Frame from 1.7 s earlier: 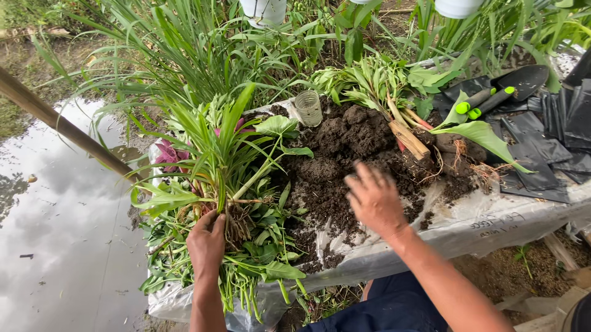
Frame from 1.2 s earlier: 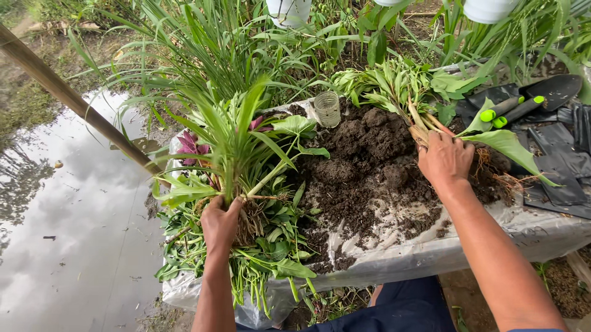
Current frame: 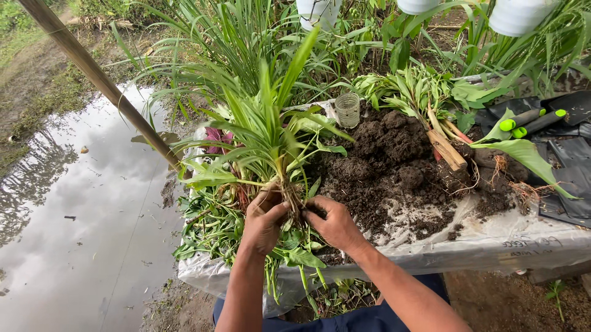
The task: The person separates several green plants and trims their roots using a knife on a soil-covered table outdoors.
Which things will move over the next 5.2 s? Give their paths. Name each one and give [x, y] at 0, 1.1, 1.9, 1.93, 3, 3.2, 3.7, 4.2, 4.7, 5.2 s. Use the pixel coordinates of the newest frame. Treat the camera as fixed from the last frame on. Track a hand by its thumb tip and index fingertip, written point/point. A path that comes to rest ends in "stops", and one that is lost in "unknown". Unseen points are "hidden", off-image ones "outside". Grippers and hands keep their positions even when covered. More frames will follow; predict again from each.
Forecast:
large long-leaved green plant: [275, 152] [269, 162] [271, 160] [271, 160] [273, 162] [270, 159] [266, 162] [268, 162] [265, 159] [256, 159]
small narrow-leaved green offshoot: hidden [299, 169] [306, 165] [306, 165] [300, 170] [300, 169] [300, 175] [305, 174] [312, 173] [318, 174]
left hand: [294, 204]/[282, 184] [296, 182]/[282, 178] [292, 191]/[292, 189] [291, 191]/[292, 189] [300, 191]/[288, 185] [289, 192]/[282, 190] [286, 191]/[284, 190] [290, 190]/[283, 191] [285, 187]/[278, 193] [276, 186]/[276, 187]
right hand: [304, 214]/[299, 206] [303, 189]/[302, 186] [306, 185]/[304, 187] [308, 185]/[303, 185] [305, 203]/[304, 198] [306, 206]/[305, 199] [297, 204]/[297, 195] [303, 204]/[301, 195] [301, 211]/[298, 210] [302, 207]/[298, 207]

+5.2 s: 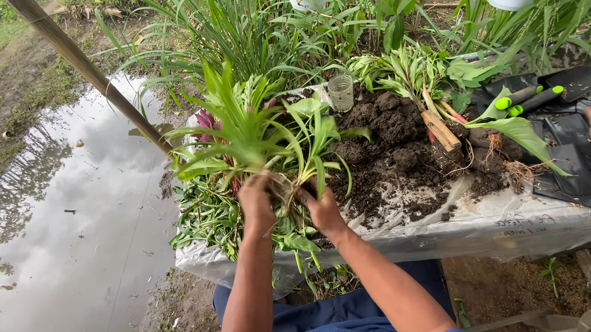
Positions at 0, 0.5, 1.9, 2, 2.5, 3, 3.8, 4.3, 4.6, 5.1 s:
large long-leaved green plant: [248, 146] [215, 146] [221, 152] [220, 153] [190, 155] [192, 162] [205, 170] [225, 163] [230, 161] [216, 156]
small narrow-leaved green offshoot: [310, 159] [323, 150] [302, 146] [302, 146] [302, 146] [302, 146] [316, 134] [326, 135] [324, 135] [305, 145]
left hand: [269, 173]/[270, 174] [247, 173]/[239, 169] [248, 184]/[243, 171] [243, 184]/[236, 173] [226, 180]/[214, 176] [222, 191]/[210, 186] [235, 194]/[223, 187] [249, 188]/[238, 184] [254, 192]/[242, 184] [234, 191]/[226, 181]
right hand: [296, 192]/[292, 193] [311, 182]/[311, 180] [288, 194]/[286, 190] [297, 189]/[296, 186] [321, 180]/[318, 174] [299, 180]/[307, 176] [322, 168]/[319, 161] [326, 163]/[323, 149] [326, 166]/[323, 157] [305, 167]/[308, 159]

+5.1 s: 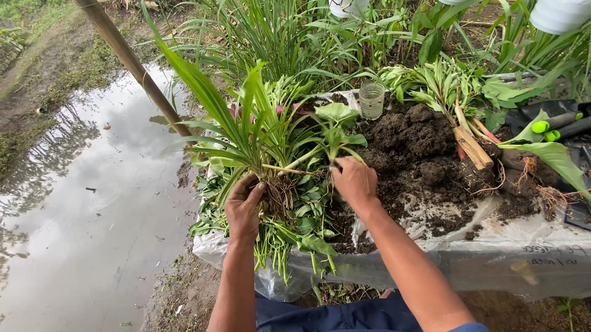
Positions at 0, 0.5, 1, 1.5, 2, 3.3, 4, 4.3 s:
large long-leaved green plant: [248, 149] [272, 147] [284, 149] [216, 135] [147, 178] [212, 178] [270, 167] [277, 166]
broad-leaved seedling with thin stem: [235, 160] [235, 160] [235, 160] [235, 160] [235, 160] [293, 114] [306, 132] [306, 132]
left hand: [261, 185]/[254, 174] [273, 182]/[271, 170] [298, 181]/[297, 169] [243, 162]/[238, 155] [184, 189]/[178, 186] [240, 197]/[234, 191] [286, 192]/[279, 183] [286, 193]/[284, 186]
right hand: [330, 169]/[334, 162] [297, 203]/[292, 193] [313, 207]/[306, 199] [333, 179]/[332, 169] [332, 183]/[331, 175] [333, 178]/[332, 171] [292, 201]/[288, 193] [299, 197]/[295, 191]

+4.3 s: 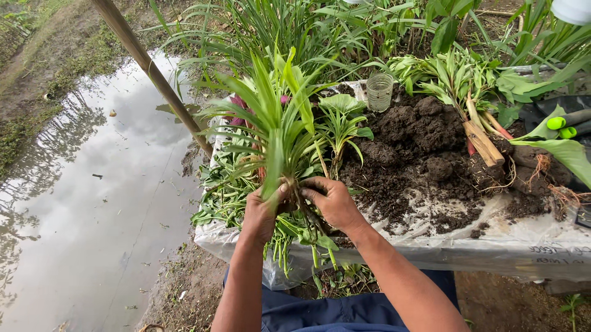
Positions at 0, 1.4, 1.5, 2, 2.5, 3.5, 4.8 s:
large long-leaved green plant: [279, 159] [224, 168] [224, 168] [228, 164] [236, 165] [250, 229] [263, 253]
left hand: [288, 186]/[286, 179] [261, 180]/[260, 170] [261, 180]/[258, 172] [265, 181]/[259, 177] [270, 182]/[264, 180] [302, 225]/[291, 197] [276, 220]/[281, 216]
right hand: [301, 191]/[297, 185] [314, 212]/[315, 191] [313, 212]/[315, 192] [327, 200]/[326, 183] [322, 204]/[322, 190] [339, 208]/[337, 199] [464, 144]/[480, 133]

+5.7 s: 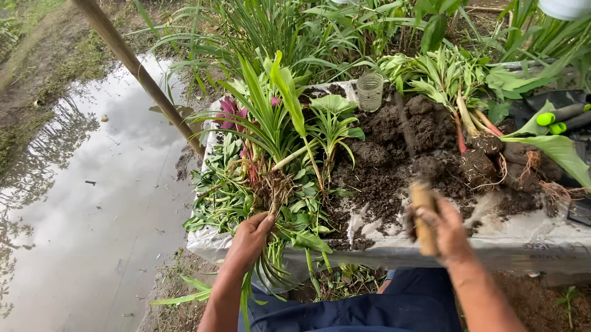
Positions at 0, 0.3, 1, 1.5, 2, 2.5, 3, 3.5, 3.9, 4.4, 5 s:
large long-leaved green plant: [254, 258] [237, 259] [239, 257] [237, 258] [236, 258] [231, 258] [233, 254] [231, 246] [228, 248] stops
knife with wooden handle: [418, 187] [342, 227] [317, 232] [313, 229] [302, 223] [300, 224] [297, 219] [297, 219] [295, 218] [293, 217] [291, 233]
left hand: [273, 216]/[277, 233] [287, 216]/[285, 219] [290, 214]/[283, 208] [289, 210]/[282, 206] [282, 207]/[276, 200] [277, 207]/[279, 206] [280, 206]/[278, 197] [278, 206]/[274, 198] [277, 206]/[273, 200] [273, 205]/[271, 195] [266, 200]/[260, 196]
right hand: [422, 212]/[416, 188] [340, 255]/[342, 227] [316, 247]/[322, 221] [314, 246]/[319, 217] [303, 237]/[309, 210] [302, 240]/[308, 213] [298, 232]/[306, 203] [296, 229]/[304, 204] [294, 229]/[300, 203] [296, 237]/[306, 210] [299, 244]/[303, 222]

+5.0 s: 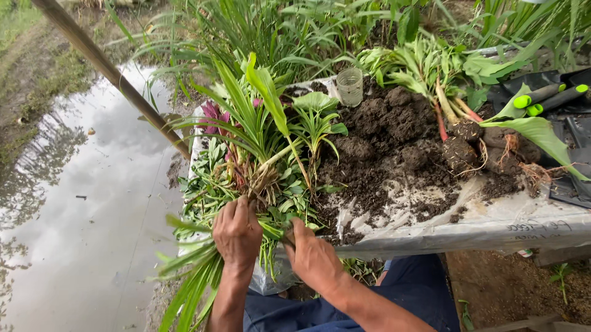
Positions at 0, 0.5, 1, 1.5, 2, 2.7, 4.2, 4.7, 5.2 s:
large long-leaved green plant: [212, 254] [217, 265] [215, 241] [218, 254] [194, 226] [225, 253] [275, 266] [275, 267] [278, 272]
knife with wooden handle: [280, 232] [280, 222] [282, 208] [313, 197] [378, 190] [383, 194] [323, 227] [325, 226] [312, 220]
left hand: [253, 202]/[247, 198] [258, 205]/[259, 200] [264, 200]/[260, 195] [258, 200]/[258, 193] [256, 207]/[260, 192] [279, 209]/[277, 196] [301, 226]/[312, 226] [305, 227]/[314, 226] [301, 227]/[302, 234]
right hand: [289, 243]/[291, 221] [282, 231]/[288, 207] [284, 229]/[289, 208] [312, 217]/[319, 195] [378, 205]/[387, 185] [384, 207]/[391, 187] [333, 229]/[319, 212] [336, 229]/[323, 213] [326, 236]/[315, 214]

